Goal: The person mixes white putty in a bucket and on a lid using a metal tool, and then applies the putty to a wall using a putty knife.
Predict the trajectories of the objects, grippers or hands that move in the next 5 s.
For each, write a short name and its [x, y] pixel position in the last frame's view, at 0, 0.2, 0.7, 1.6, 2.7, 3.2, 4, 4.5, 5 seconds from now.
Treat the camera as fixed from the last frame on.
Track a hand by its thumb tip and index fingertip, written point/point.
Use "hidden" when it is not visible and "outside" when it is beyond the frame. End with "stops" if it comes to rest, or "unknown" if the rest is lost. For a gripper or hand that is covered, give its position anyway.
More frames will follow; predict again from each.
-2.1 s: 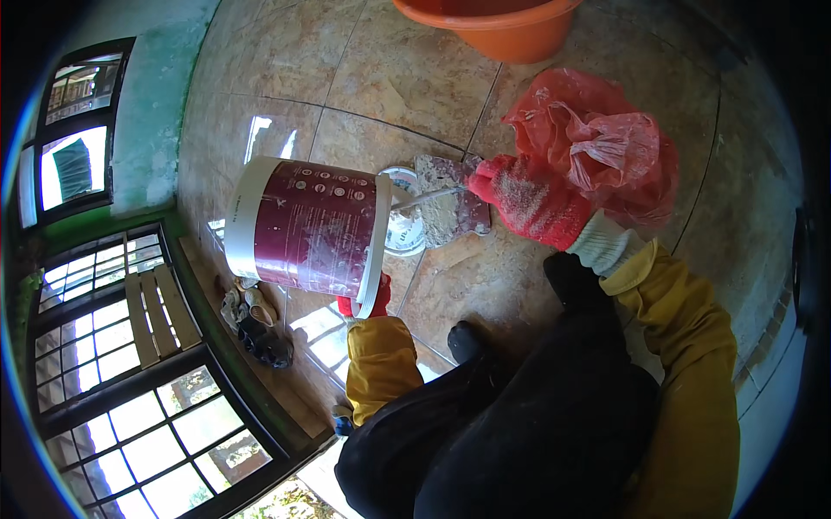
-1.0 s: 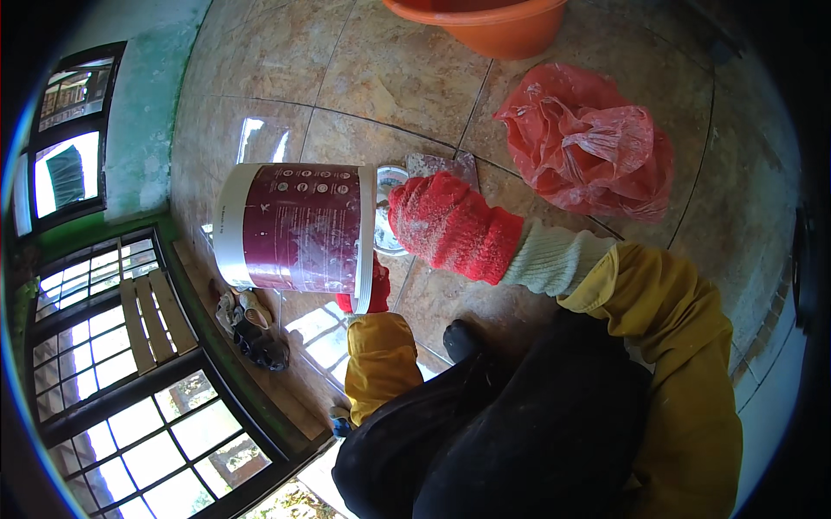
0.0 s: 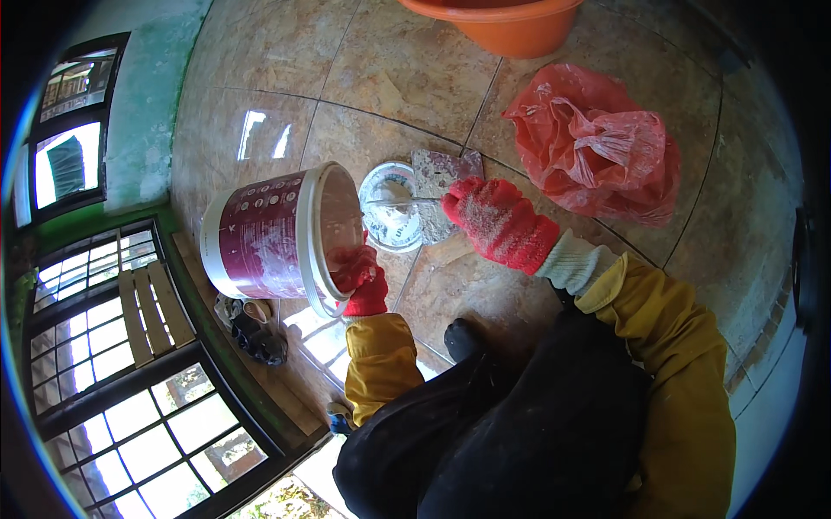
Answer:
white and maroon plastic bucket: [283, 237] [279, 249] [279, 252] [274, 239] [275, 233] [262, 237] [262, 234] [260, 235] [255, 240]
thin metal mixing rod: [405, 201] [398, 203] [392, 204] [386, 204] [384, 177] [351, 188] [339, 178] [321, 186] hidden
left hand: [338, 262]/[356, 232] [334, 266]/[355, 238] [328, 270]/[358, 241] [351, 266]/[343, 242] [338, 262]/[342, 249] [321, 259]/[330, 242] [329, 258]/[324, 256] [319, 262]/[316, 266] [313, 270]/[311, 273]
right hand: [473, 217]/[459, 202] [472, 220]/[457, 206] [475, 204]/[472, 193] [460, 220]/[456, 204] [450, 201]/[435, 180] [433, 191]/[404, 174] [394, 189]/[369, 172] [367, 205]/[353, 188] [357, 201]/[330, 182]

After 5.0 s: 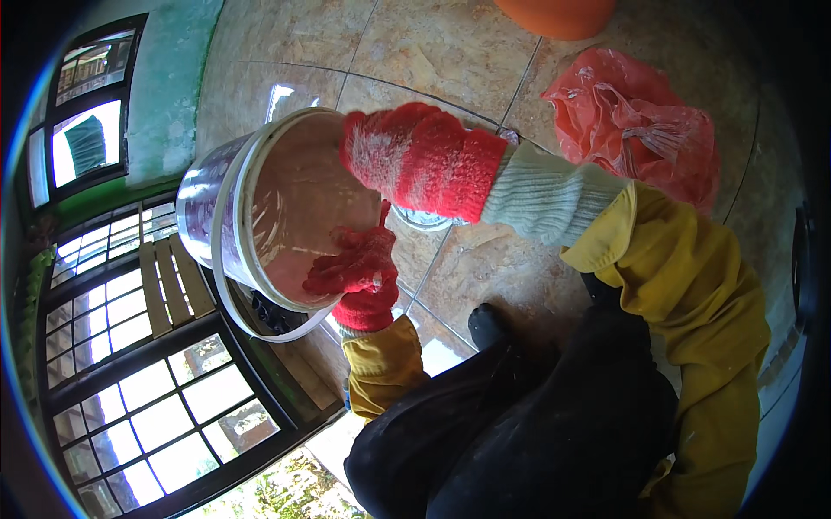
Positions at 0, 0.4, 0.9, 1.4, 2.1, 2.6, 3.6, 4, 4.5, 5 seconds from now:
white and maroon plastic bucket: [280, 208] [284, 205] [276, 214] [274, 220] [272, 217] [265, 218] [269, 219] [267, 215] [275, 209] [275, 200]
thin metal mixing rod: hidden hidden hidden hidden [351, 192] [330, 239] hidden hidden hidden hidden
left hand: [340, 242]/[339, 244] [344, 241]/[343, 243] [339, 242]/[341, 251] [340, 240]/[339, 248] [341, 243]/[335, 242] [367, 243]/[336, 234] [346, 249]/[332, 247] [334, 244]/[330, 247] [351, 233]/[340, 238] [350, 228]/[338, 239]
right hand: [394, 172]/[367, 150] [386, 171]/[365, 139] [377, 160]/[356, 132] [382, 157]/[359, 125] [400, 232]/[389, 206] [368, 262]/[358, 227] [350, 150]/[346, 133] [380, 138]/[375, 114] [404, 124]/[399, 108] [416, 122]/[407, 103]

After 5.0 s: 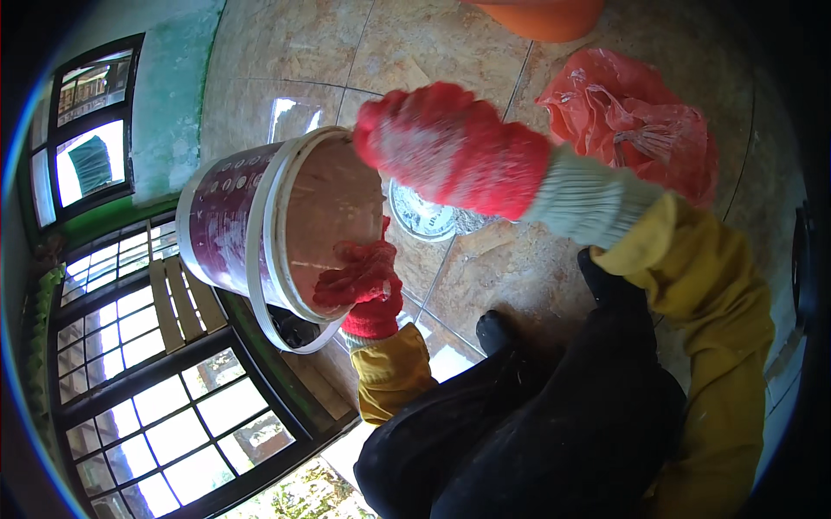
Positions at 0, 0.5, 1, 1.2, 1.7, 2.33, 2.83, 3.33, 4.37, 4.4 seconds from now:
white and maroon plastic bucket: [280, 221] [280, 225] [280, 225] [276, 228] [278, 228] [267, 235] stops
thin metal mixing rod: hidden hidden [378, 158] [372, 181] [378, 177] [348, 247] [346, 170] [343, 168] [336, 146] [334, 147]
left hand: [354, 244]/[343, 255] [370, 250]/[355, 252] [361, 245]/[341, 256] [362, 249]/[341, 257] [346, 250]/[344, 256] [366, 256]/[344, 251] [350, 254]/[329, 261] [334, 258]/[334, 261] [342, 251]/[333, 256] [343, 252]/[332, 257]
right hand: [410, 141]/[399, 123] [412, 151]/[396, 137] [454, 190]/[427, 164] [449, 194]/[436, 178] [450, 196]/[429, 179] [399, 269]/[385, 249] [403, 172]/[391, 157] [407, 150]/[397, 132] [402, 139]/[387, 122] [404, 137]/[391, 120]

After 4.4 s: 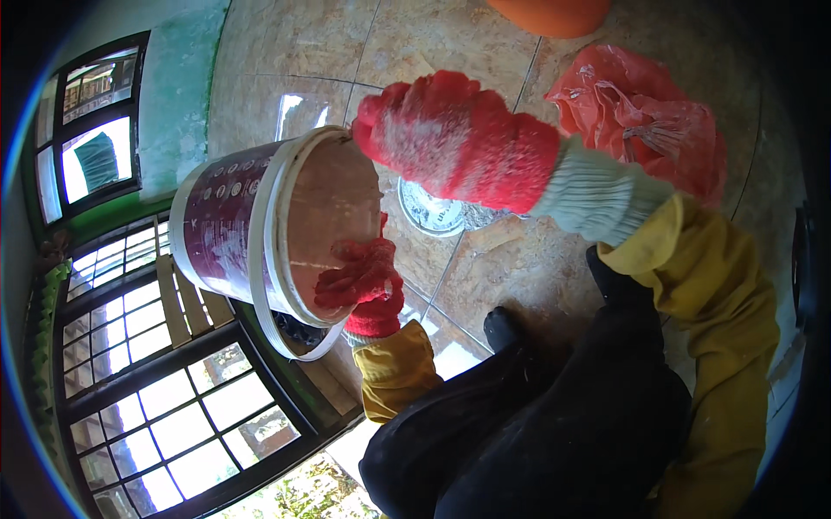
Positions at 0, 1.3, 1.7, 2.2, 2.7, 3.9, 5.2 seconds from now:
white and maroon plastic bucket: [277, 224] [291, 217] [292, 219] stops
thin metal mixing rod: [345, 140] [432, 140] [441, 172] [421, 161] [399, 140] [410, 205] [415, 147]
left hand: [353, 247]/[342, 252] [373, 243]/[356, 248] [379, 236]/[361, 246] [384, 250]/[369, 244] [383, 244]/[362, 249] [375, 251]/[362, 244] [387, 252]/[385, 246]
right hand: [416, 131]/[403, 114] [525, 180]/[494, 158] [535, 189]/[507, 168] [497, 158]/[484, 147] [465, 132]/[455, 116] [467, 237]/[463, 225] [495, 138]/[476, 122]

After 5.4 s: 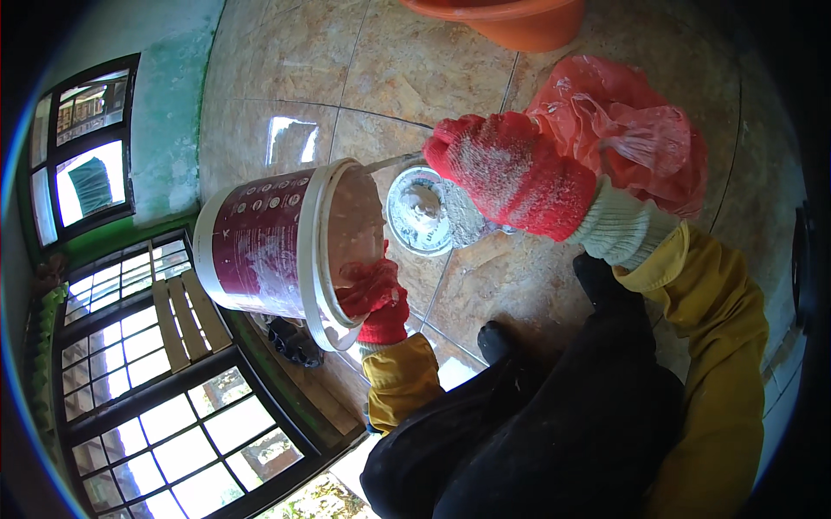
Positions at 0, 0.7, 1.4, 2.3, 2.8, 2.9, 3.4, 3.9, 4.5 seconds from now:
thin metal mixing rod: [392, 162] [418, 183] [391, 165] [386, 228] [403, 236] [409, 237] [421, 182] [435, 196] [453, 201]
left hand: [368, 279]/[366, 262] [355, 280]/[354, 276] [386, 275]/[374, 270] [386, 273]/[381, 270] [373, 274]/[361, 264] [368, 277]/[359, 263] [366, 279]/[361, 273] [357, 278]/[354, 266] [370, 268]/[362, 267]
right hand: [464, 171]/[454, 158] [502, 190]/[479, 172] [449, 155]/[433, 137] [430, 239]/[413, 225] [462, 257]/[455, 249] [474, 250]/[463, 237] [505, 201]/[485, 187] [532, 204]/[508, 198] [551, 221]/[537, 206]

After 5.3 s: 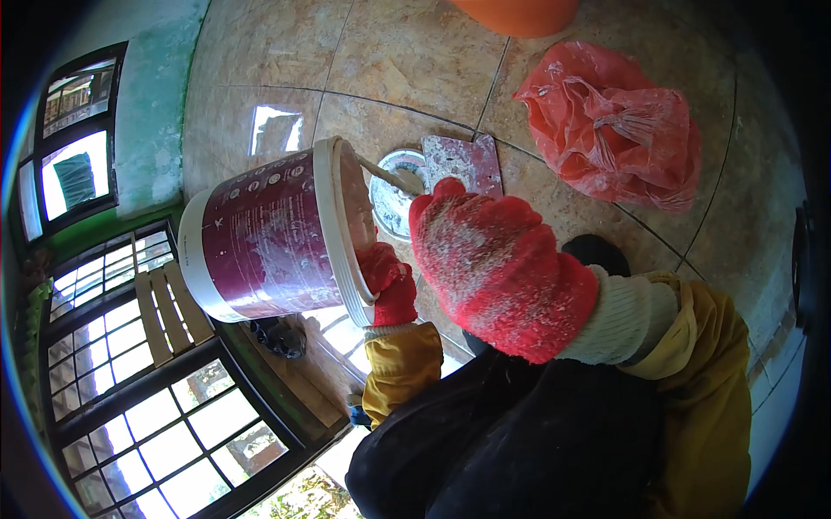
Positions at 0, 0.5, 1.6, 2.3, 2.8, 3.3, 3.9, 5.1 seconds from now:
thin metal mixing rod: [388, 178] [417, 196] [397, 145] [370, 149] [380, 150] [400, 162] [408, 229] [417, 174]
left hand: [368, 265]/[366, 252] [374, 261]/[370, 250] [344, 264]/[338, 263] [373, 262]/[368, 255] [369, 262]/[367, 260] [343, 270]/[342, 272] [346, 263]/[346, 260] [352, 263]/[353, 250]
right hand: [455, 202]/[461, 197] [519, 194]/[523, 199] [472, 137]/[445, 120] [422, 139]/[398, 132] [446, 135]/[423, 122] [468, 136]/[455, 125] [480, 223]/[464, 214] [497, 174]/[483, 160]

